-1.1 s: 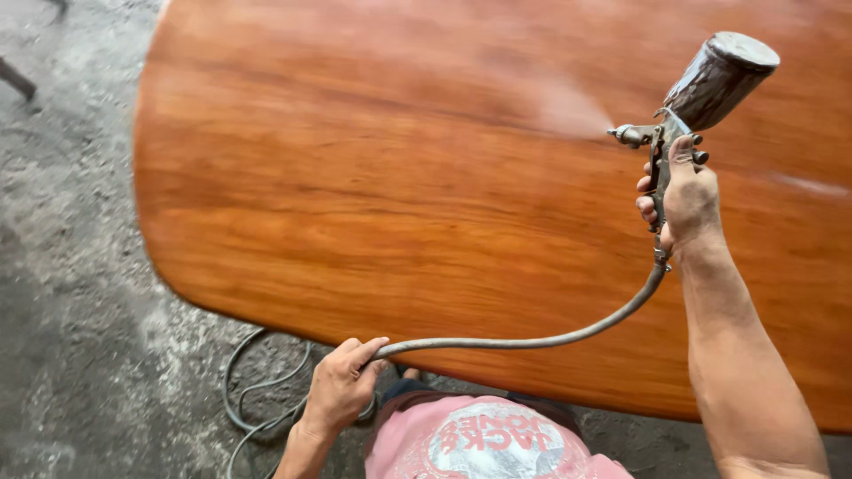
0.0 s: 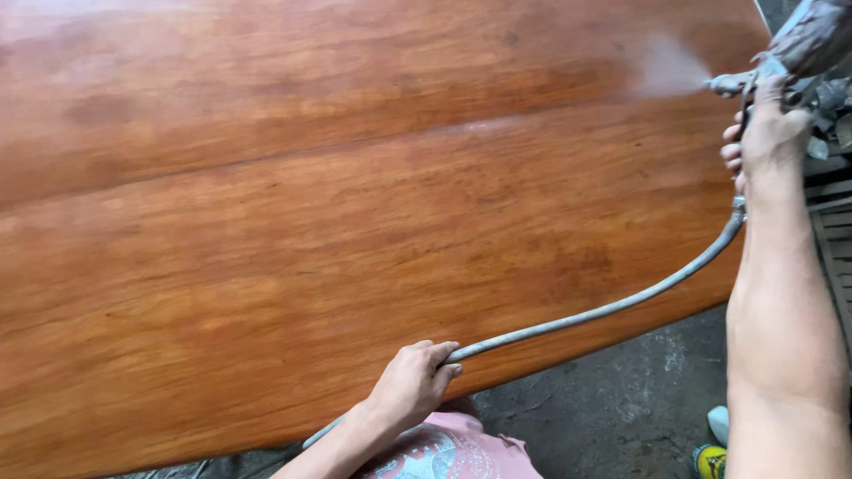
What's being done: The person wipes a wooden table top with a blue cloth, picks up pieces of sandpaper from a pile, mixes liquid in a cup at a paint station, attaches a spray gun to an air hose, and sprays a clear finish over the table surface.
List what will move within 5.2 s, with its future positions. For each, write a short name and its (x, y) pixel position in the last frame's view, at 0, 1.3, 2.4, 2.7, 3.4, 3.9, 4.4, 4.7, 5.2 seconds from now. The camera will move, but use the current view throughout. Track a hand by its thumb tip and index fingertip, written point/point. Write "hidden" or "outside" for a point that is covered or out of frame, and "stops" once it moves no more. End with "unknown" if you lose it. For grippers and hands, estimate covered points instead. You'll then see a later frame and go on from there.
metal spray gun with cup: (772, 72) (318, 165) outside outside (404, 197) (643, 162) (831, 129) (799, 157) (475, 222)
gray air hose: (572, 321) (225, 442) outside outside (326, 449) (507, 392) (611, 337) (584, 354) (326, 435)
left hand: (459, 367)/(457, 345) outside outside outside (221, 447)/(220, 424) (405, 392)/(408, 371) (483, 376)/(483, 365) (461, 372)/(458, 365) (220, 443)/(219, 428)
right hand: (784, 73)/(747, 120) (323, 175)/(336, 212) outside outside (408, 211)/(408, 239) (646, 170)/(628, 203) (828, 135)/(793, 172) (787, 164)/(760, 198) (474, 234)/(476, 262)

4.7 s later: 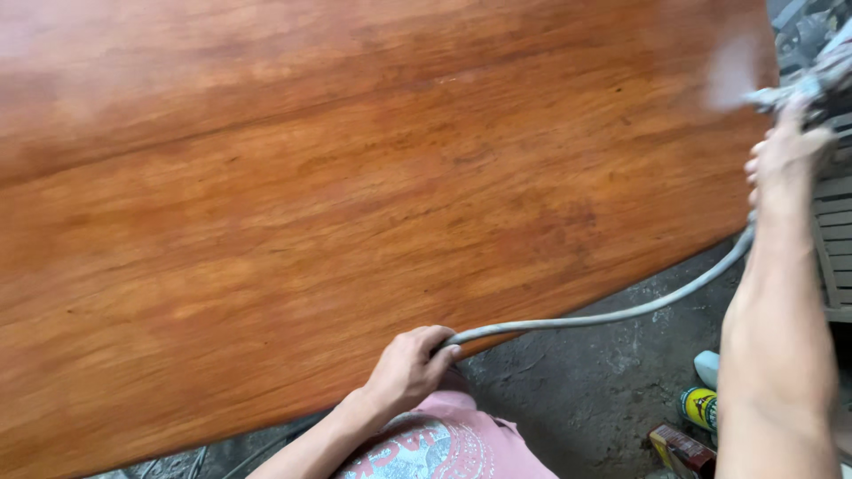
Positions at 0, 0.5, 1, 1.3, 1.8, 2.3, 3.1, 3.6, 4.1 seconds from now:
metal spray gun with cup: (809, 85) (459, 186) (25, 254) outside outside (142, 271) (653, 162) (850, 109) (648, 192)
gray air hose: (586, 319) (316, 430) outside outside outside outside (492, 398) (604, 329) (469, 403)
left hand: (456, 350)/(453, 342) (201, 450)/(198, 434) outside outside outside outside (395, 397)/(395, 380) (471, 379)/(477, 360) (364, 405)/(365, 391)
right hand: (796, 95)/(765, 136) (459, 199)/(463, 231) (35, 264)/(77, 292) outside outside (149, 284)/(177, 308) (658, 170)/(639, 205) (837, 117)/(800, 158) (644, 205)/(631, 234)

